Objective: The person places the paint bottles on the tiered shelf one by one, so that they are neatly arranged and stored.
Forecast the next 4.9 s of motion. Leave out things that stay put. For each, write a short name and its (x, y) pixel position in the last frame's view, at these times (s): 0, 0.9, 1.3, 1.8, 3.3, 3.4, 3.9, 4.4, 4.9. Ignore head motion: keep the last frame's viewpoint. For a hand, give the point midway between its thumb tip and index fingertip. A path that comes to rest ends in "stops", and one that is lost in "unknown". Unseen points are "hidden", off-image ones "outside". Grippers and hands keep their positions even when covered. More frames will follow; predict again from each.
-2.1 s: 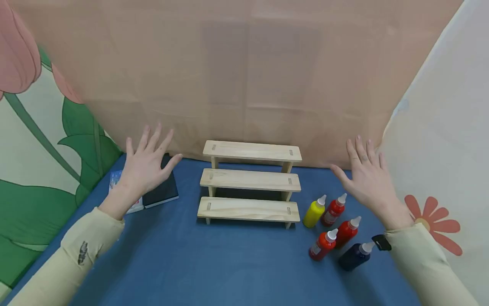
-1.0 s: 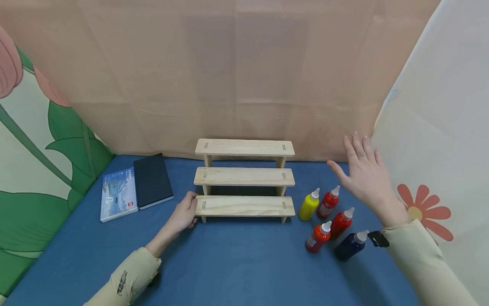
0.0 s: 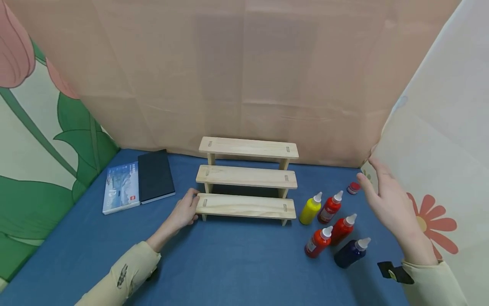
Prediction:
dark blue paint bottle: (350, 253) (350, 253) (350, 254) (350, 254) (369, 222) (364, 214) (341, 171) (319, 147) (295, 136)
right hand: (361, 166) (356, 241) (347, 247) (346, 248) (367, 212) (363, 204) (341, 164) (317, 142) (292, 131)

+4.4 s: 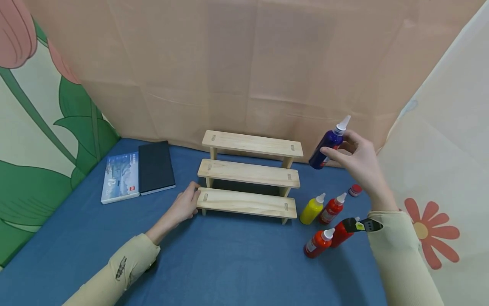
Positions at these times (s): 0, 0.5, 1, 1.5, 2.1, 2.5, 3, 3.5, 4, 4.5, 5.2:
dark blue paint bottle: (326, 148) (302, 135) (288, 135) stops
red paint bottle: (342, 234) (342, 234) (342, 234) (342, 234) (342, 234) (342, 234) (342, 234) (342, 234) (342, 234) (342, 234) (341, 223)
right hand: (324, 142) (299, 130) (285, 128) (283, 128) (283, 127) (291, 124) (317, 137) (351, 175) (360, 210) (343, 224) (336, 225)

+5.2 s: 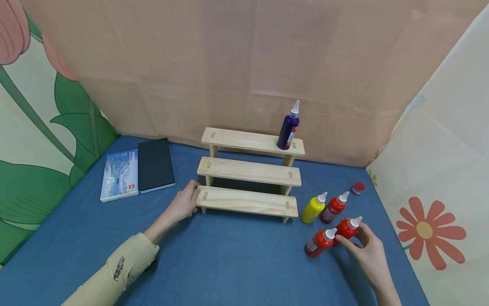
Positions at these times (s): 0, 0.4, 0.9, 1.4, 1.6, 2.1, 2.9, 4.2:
red paint bottle: (345, 230) (346, 230) (348, 229) (355, 225) (356, 220) (349, 202) (323, 173) (257, 123)
right hand: (338, 224) (338, 225) (339, 224) (349, 217) (351, 212) (349, 193) (324, 163) (255, 115)

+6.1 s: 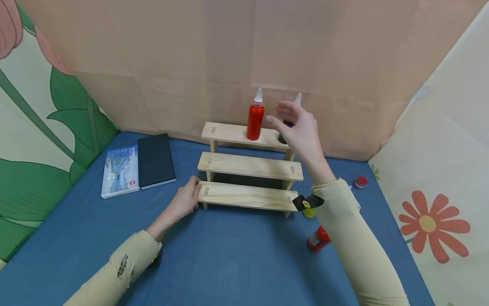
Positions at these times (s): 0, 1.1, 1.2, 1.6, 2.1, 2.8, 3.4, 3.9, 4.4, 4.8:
orange-red paint bottle: (319, 239) (319, 239) (319, 239) (319, 239) (319, 239) (324, 239) (322, 238) (322, 237) (322, 231) (317, 218)
right hand: (269, 112) (335, 165) (336, 172) (339, 197) (333, 217) (319, 228) (316, 234) (316, 233) (315, 226) (310, 213)

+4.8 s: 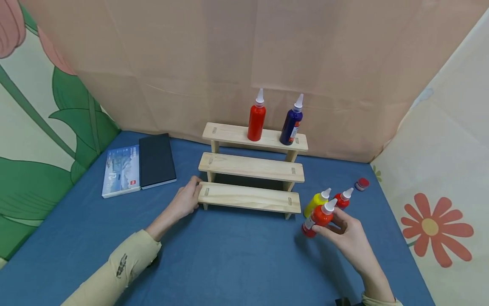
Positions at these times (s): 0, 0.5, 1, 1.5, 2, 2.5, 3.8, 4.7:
orange-red paint bottle: (318, 219) (300, 191) (280, 158) (251, 131) (228, 117) (222, 114) stops
right hand: (311, 214) (294, 187) (275, 153) (244, 127) (222, 113) (216, 110) (224, 112) (312, 133)

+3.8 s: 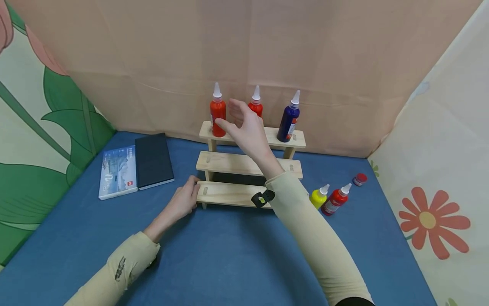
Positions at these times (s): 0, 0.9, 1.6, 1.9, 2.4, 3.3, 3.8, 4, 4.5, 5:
crimson paint bottle: (336, 201) (336, 201) (336, 201) (336, 201) (336, 201) (344, 203) (344, 201) (345, 201) (346, 202) (354, 196)
right hand: (220, 110) (309, 130) (357, 166) (355, 180) (348, 189) (338, 194) (332, 195) (331, 196) (333, 196) (337, 189)

